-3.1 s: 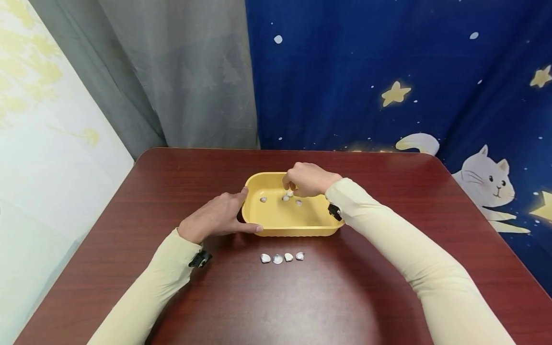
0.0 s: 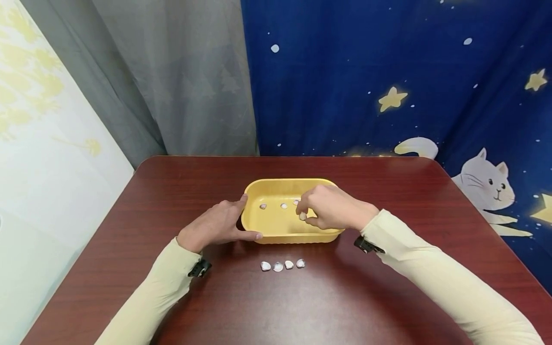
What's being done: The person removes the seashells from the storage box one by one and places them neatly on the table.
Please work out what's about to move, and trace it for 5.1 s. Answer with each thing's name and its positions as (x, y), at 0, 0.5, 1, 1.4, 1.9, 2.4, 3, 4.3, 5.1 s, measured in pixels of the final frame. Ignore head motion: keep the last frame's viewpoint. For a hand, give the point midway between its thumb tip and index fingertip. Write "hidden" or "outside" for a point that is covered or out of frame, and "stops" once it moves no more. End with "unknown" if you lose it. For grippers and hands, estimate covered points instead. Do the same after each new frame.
cream seashell: (303, 216) (309, 229) (311, 241) (310, 251) (313, 256) (313, 261) stops
right hand: (300, 219) (304, 232) (307, 244) (309, 255) (311, 261) (311, 265) (310, 266) (312, 259) (308, 243)

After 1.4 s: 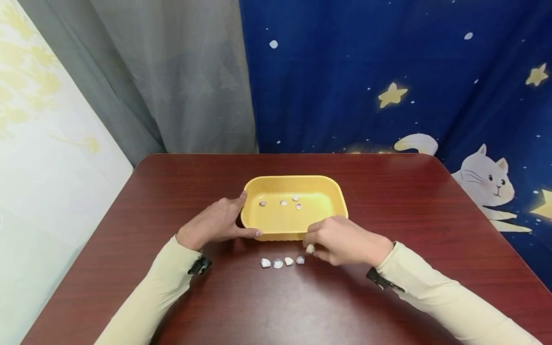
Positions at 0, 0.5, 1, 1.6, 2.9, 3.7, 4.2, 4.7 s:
cream seashell: (310, 248) (312, 254) (312, 258) stops
right hand: (308, 252) (310, 258) (310, 262) (309, 263) (311, 256) (307, 241) (297, 217) (296, 194)

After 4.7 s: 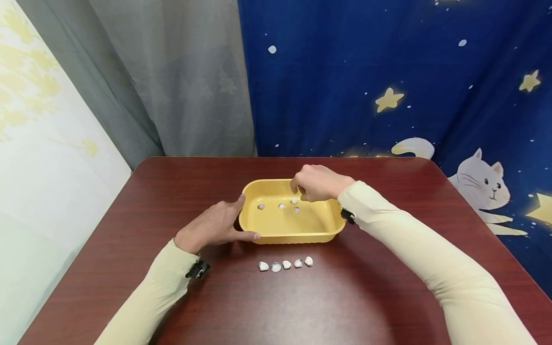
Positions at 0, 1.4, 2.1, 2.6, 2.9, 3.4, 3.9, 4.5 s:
pale white seashell: (281, 206) (281, 205) (281, 204) (285, 199) (287, 201) (294, 212) (301, 225) (310, 238)
right hand: (294, 197) (277, 207) (278, 204) (280, 201) (282, 204) (291, 216) (297, 228) (306, 242)

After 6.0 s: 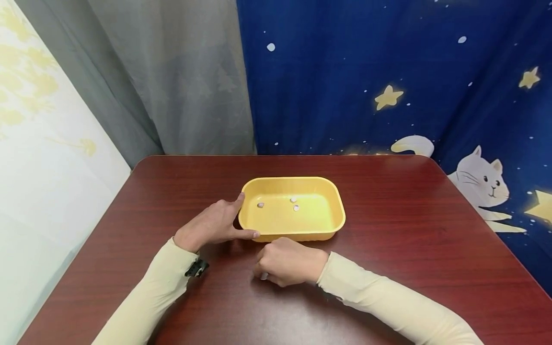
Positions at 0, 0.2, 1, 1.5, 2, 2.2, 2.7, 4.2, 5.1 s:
purplish brown seashell: (260, 205) (260, 205) (260, 205) (260, 205) (260, 205) (260, 205) (259, 203) (264, 203) (280, 224)
right hand: (258, 279) (257, 280) (268, 260) (270, 218) (261, 205) (254, 206) (257, 206) (260, 207) (278, 230)

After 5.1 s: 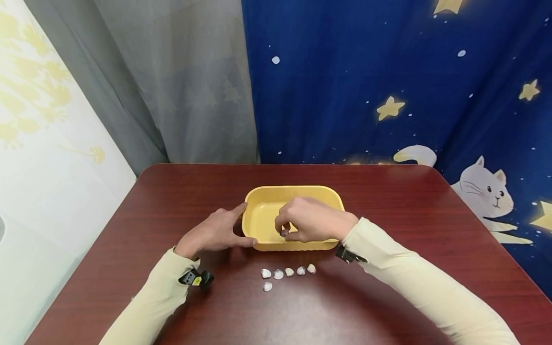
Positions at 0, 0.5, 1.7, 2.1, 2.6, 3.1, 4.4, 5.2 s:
purplish brown seashell: (284, 232) (285, 254) (282, 285) stops
right hand: (281, 237) (282, 261) (277, 291) (277, 290) (278, 289) (273, 288) (288, 252) (289, 224)

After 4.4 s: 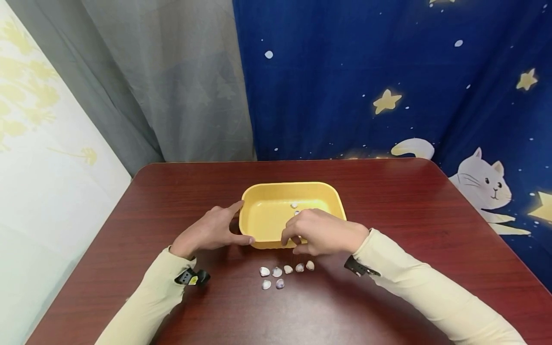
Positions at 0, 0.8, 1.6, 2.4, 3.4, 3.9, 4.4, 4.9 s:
small white seashell: (294, 205) (294, 205) (294, 205) (293, 203) (290, 200) (292, 203) (294, 220) (295, 243)
right hand: (285, 251) (286, 223) (286, 205) (289, 205) (283, 205) (286, 208) (289, 223) (289, 247)

